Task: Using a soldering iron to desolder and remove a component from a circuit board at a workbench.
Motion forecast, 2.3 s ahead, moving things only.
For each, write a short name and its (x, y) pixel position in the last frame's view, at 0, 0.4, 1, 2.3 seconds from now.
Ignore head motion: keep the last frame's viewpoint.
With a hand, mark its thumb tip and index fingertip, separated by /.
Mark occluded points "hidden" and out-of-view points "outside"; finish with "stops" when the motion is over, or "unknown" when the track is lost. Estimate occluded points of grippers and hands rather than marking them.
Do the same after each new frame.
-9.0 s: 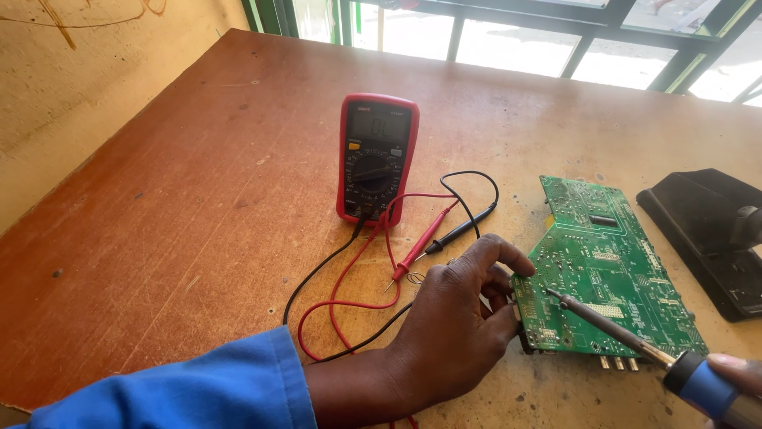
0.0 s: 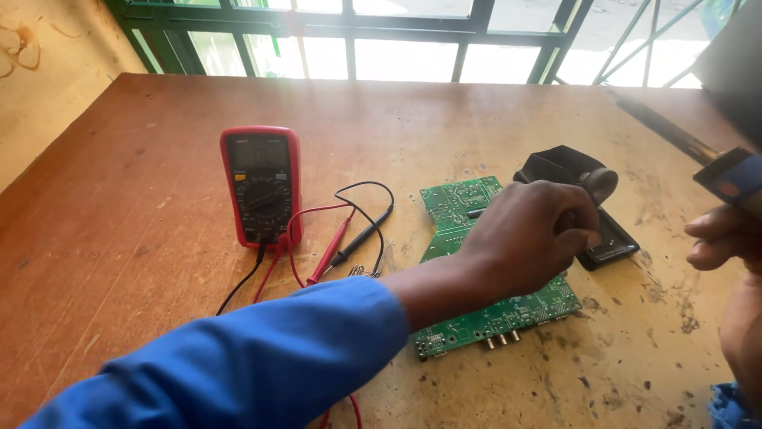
blue-handled soldering iron: (726, 173) (714, 167) (499, 258) (571, 190)
green circuit board: (494, 280) (494, 280) (494, 280) (521, 222)
left hand: (592, 235)/(593, 235) (522, 199)/(533, 192) (382, 302)/(404, 259) (489, 288)/(501, 269)
right hand: outside/(715, 236) outside/(701, 189) (484, 370)/(497, 284) (532, 279)/(582, 215)

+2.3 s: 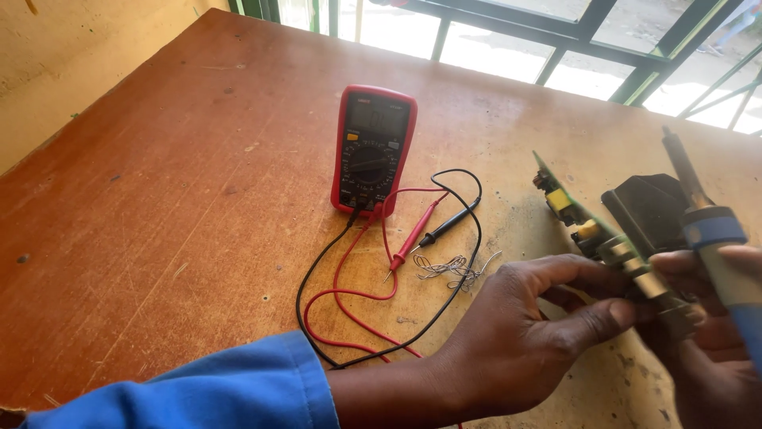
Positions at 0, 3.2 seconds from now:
green circuit board: (613, 248) (563, 256)
left hand: (635, 313)/(639, 295) (566, 328)/(565, 305)

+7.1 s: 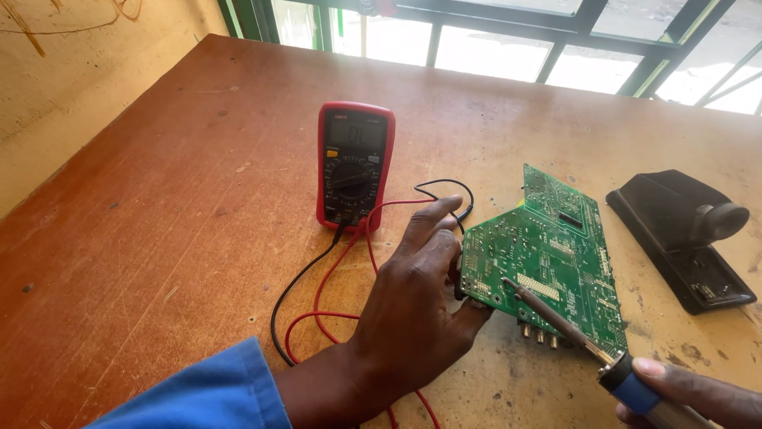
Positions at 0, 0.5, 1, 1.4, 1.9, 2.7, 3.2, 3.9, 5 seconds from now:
blue-handled soldering iron: hidden hidden (663, 375) (647, 329) (648, 287) (718, 219) (659, 267) (581, 233) (619, 250)
green circuit board: (550, 266) (549, 270) (580, 307) (579, 307) (575, 312) stops
small black component: hidden hidden (514, 166) (514, 166) (514, 166) (558, 246) (598, 322) (534, 298) (555, 326)
left hand: (494, 288)/(455, 287) (489, 309)/(439, 306) (485, 320)/(462, 319) (465, 320)/(467, 324) (475, 213)/(505, 208) (557, 195)/(562, 175) (589, 316)/(578, 297) (530, 306)/(519, 286) (543, 329)/(496, 323)

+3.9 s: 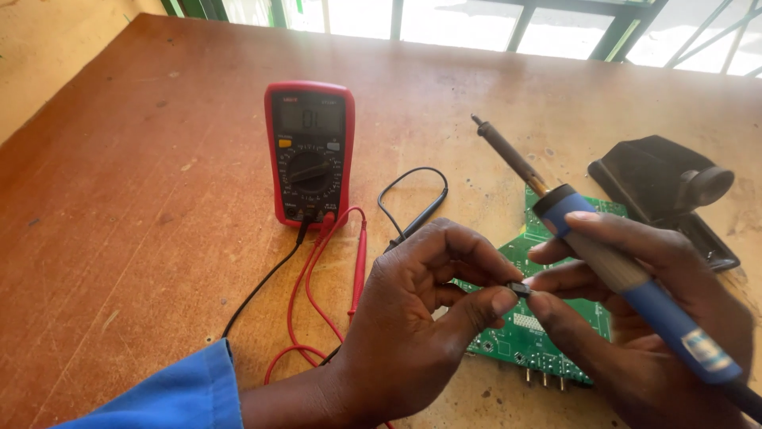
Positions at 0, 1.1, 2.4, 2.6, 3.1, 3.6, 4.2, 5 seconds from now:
blue-handled soldering iron: (564, 212) (604, 227) (596, 236) (588, 227) outside outside (731, 151) (569, 245)
small black component: (519, 290) (543, 319) (537, 323) (539, 320) hidden hidden hidden hidden
left hand: (515, 298)/(502, 277) (531, 326)/(479, 324) (533, 334)/(547, 316) (535, 332)/(545, 314) (671, 277)/(667, 277) (673, 228)/(687, 232) (494, 268)/(506, 257) (520, 370)/(494, 230)
right hand: (537, 306)/(578, 219) (556, 345)/(635, 234) (551, 341)/(620, 247) (549, 337)/(607, 242) outside outside (743, 209)/(718, 170) (519, 380)/(551, 298)

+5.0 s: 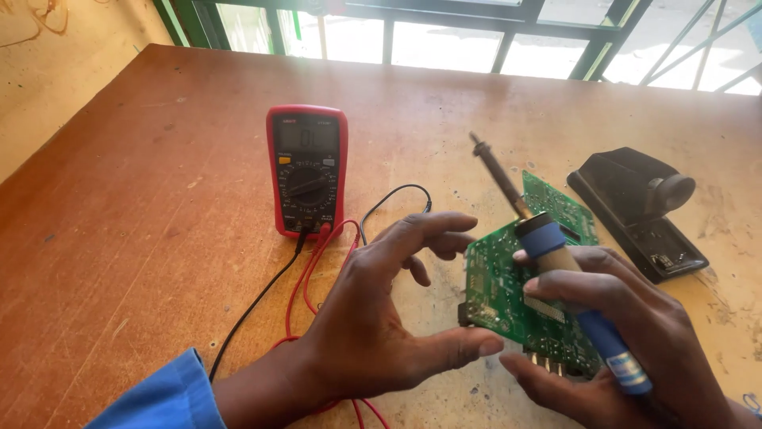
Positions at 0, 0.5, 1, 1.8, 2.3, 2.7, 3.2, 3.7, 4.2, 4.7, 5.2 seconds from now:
blue-handled soldering iron: (542, 240) (741, 178) (706, 200) (699, 170) (701, 171) (755, 162) (760, 219) outside (622, 300) (547, 257) (528, 262)
green circuit board: (536, 280) (593, 232) (569, 242) (563, 248) (563, 252) (573, 245) (600, 240) (573, 261) (520, 283) (516, 299) (521, 295)
left hand: (497, 349)/(472, 225) outside/(555, 251) (516, 417)/(533, 263) (507, 411)/(519, 266) (509, 414)/(516, 266) (511, 402)/(519, 268) (517, 390)/(537, 268) (517, 368)/(540, 243) (485, 284)/(496, 279) (488, 320)/(489, 308) (480, 323)/(486, 312)
right hand: (503, 367)/(527, 287) (687, 240)/(690, 204) (679, 238)/(731, 189) (651, 242)/(712, 186) (645, 246)/(718, 188) (652, 242)/(673, 222) (679, 263)/(709, 232) (684, 352)/(672, 306) (606, 412)/(606, 345) (539, 394)/(540, 299) (519, 418)/(525, 301)

